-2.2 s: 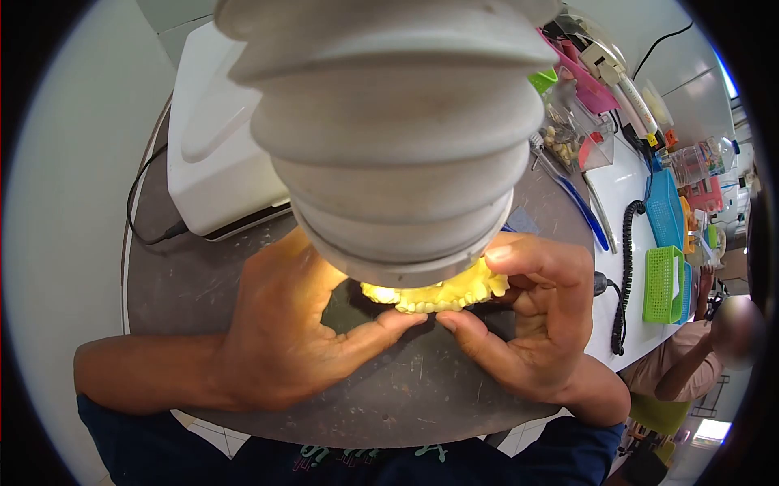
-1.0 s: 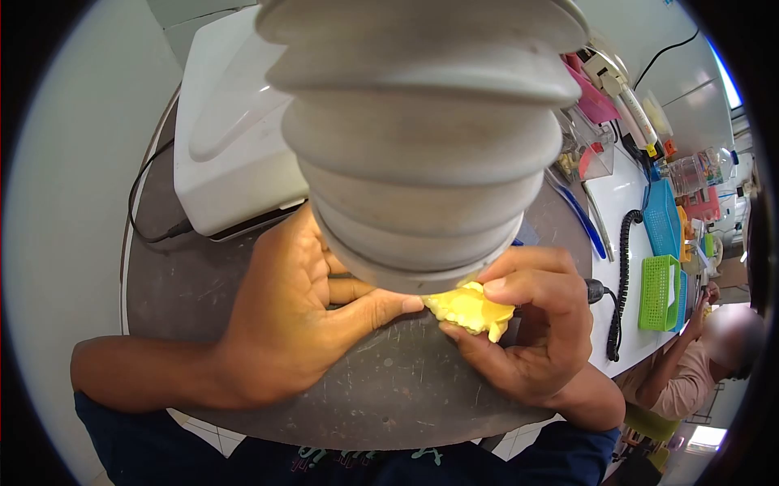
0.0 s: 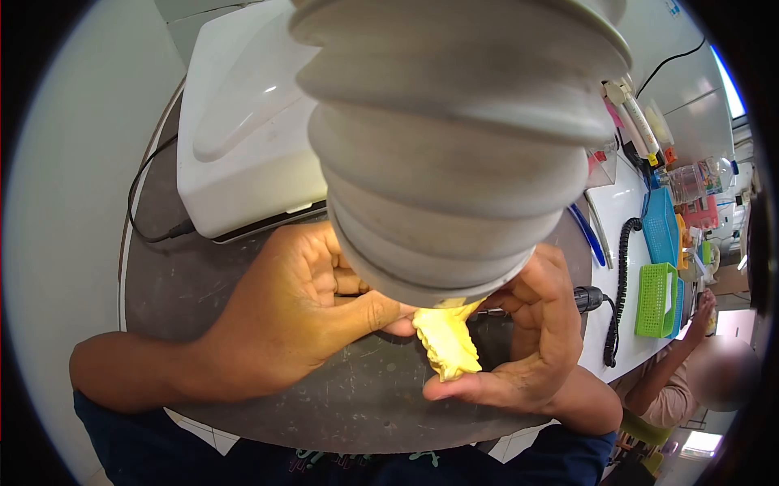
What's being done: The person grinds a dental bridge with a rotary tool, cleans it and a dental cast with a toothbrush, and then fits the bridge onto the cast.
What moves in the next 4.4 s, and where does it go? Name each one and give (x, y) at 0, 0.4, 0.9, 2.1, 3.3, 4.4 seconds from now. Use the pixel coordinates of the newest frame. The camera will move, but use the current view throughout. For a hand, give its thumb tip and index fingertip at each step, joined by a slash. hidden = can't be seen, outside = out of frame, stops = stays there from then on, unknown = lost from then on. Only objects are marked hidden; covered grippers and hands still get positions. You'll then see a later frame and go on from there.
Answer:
right hand: (423, 392)/(501, 234) (425, 396)/(496, 241) (419, 382)/(499, 249) stops

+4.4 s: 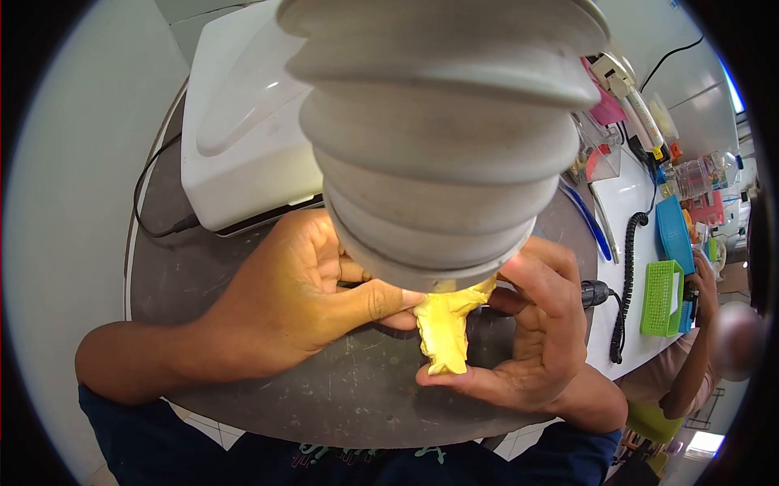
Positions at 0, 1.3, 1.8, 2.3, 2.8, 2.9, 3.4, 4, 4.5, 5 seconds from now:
yellow dental cast: (447, 326) (469, 312) (461, 315) (477, 290) (457, 298) (454, 310) (441, 298) (435, 297) (416, 295) (417, 306)
small dental bridge: hidden hidden hidden hidden (457, 293) (460, 302) hidden hidden hidden (426, 289)
left hand: (425, 293)/(427, 257) (417, 277)/(425, 262) (417, 279)/(418, 260) (424, 310)/(415, 233) (426, 298)/(416, 228) (428, 299)/(422, 235) (432, 343)/(433, 235) (432, 334)/(420, 216) (424, 334)/(423, 223) (430, 347)/(433, 272)
right hand: (424, 377)/(499, 239) (465, 368)/(501, 204) (453, 364)/(497, 246) (505, 313)/(485, 227) (450, 331)/(494, 251) (445, 332)/(470, 275) (454, 329)/(477, 260) (453, 332)/(478, 258) (449, 328)/(463, 259) (457, 308)/(453, 282)

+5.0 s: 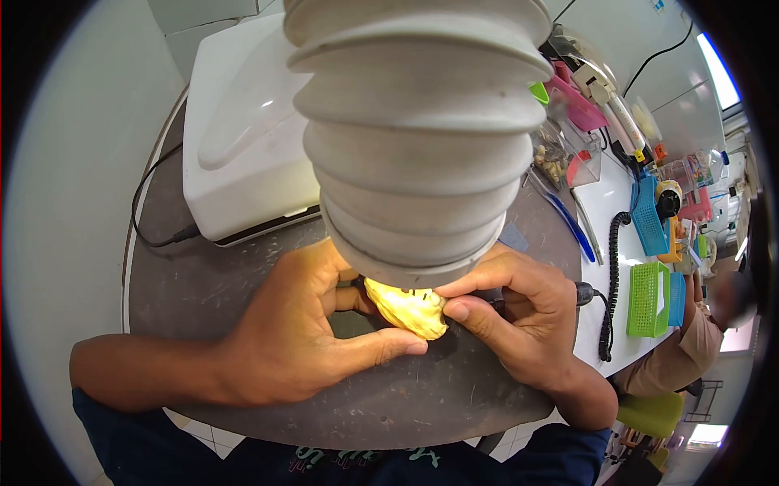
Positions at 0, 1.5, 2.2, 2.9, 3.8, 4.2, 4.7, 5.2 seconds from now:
yellow dental cast: (408, 307) (412, 309) (423, 306) (425, 301) (428, 297) (427, 298) (426, 295) (425, 290)
small dental bridge: (416, 292) (417, 294) (440, 290) (443, 285) (446, 281) (445, 281) (445, 278) hidden
left hand: (422, 344)/(422, 276) (419, 353)/(424, 258) (413, 342)/(432, 257) (419, 341)/(425, 252) (422, 335)/(427, 249) (420, 336)/(425, 251) (414, 342)/(423, 256) (416, 334)/(418, 244)
right hand: (446, 308)/(441, 284) (444, 315)/(447, 276) (441, 338)/(458, 274) (442, 335)/(462, 269) (447, 325)/(459, 273) (444, 326)/(456, 270) (446, 323)/(457, 267) (441, 313)/(464, 229)

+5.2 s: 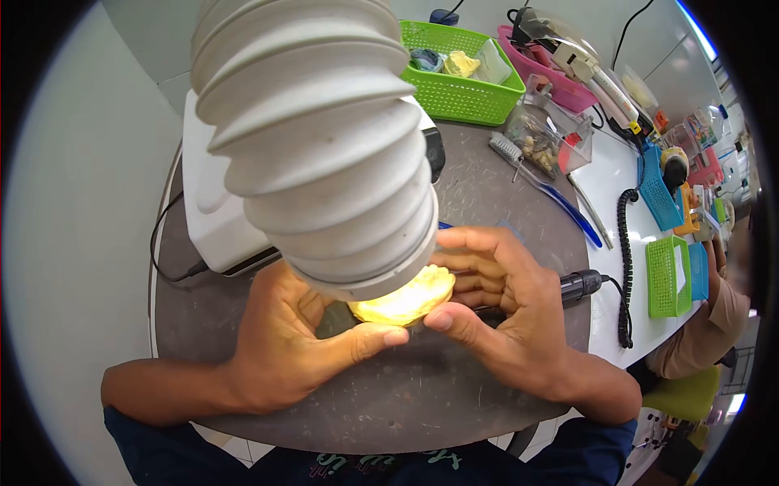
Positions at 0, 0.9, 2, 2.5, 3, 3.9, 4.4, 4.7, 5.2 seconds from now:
yellow dental cast: (405, 299) (416, 316) (430, 303) (491, 260) (522, 228) (432, 296) (431, 296) (427, 298) (422, 305)
left hand: (399, 340)/(394, 257) (390, 305)/(375, 255) (386, 303)/(375, 254) (368, 311)/(370, 257) (362, 312)/(371, 248) (398, 319)/(401, 272) (403, 321)/(403, 268) (395, 314)/(397, 264) (394, 298)/(393, 247)
right hand: (423, 319)/(441, 236) (425, 316)/(439, 225) (429, 321)/(442, 224) (462, 294)/(483, 218) (493, 257)/(522, 200) (436, 341)/(444, 238) (432, 340)/(445, 237) (434, 337)/(443, 236) (444, 309)/(432, 245)

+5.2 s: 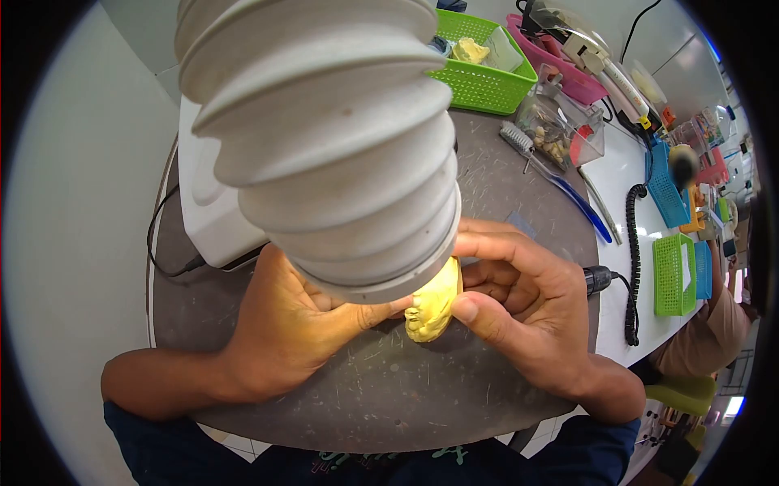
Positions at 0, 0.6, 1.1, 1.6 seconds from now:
right hand: (457, 307)/(445, 238) (443, 325)/(445, 242) stops

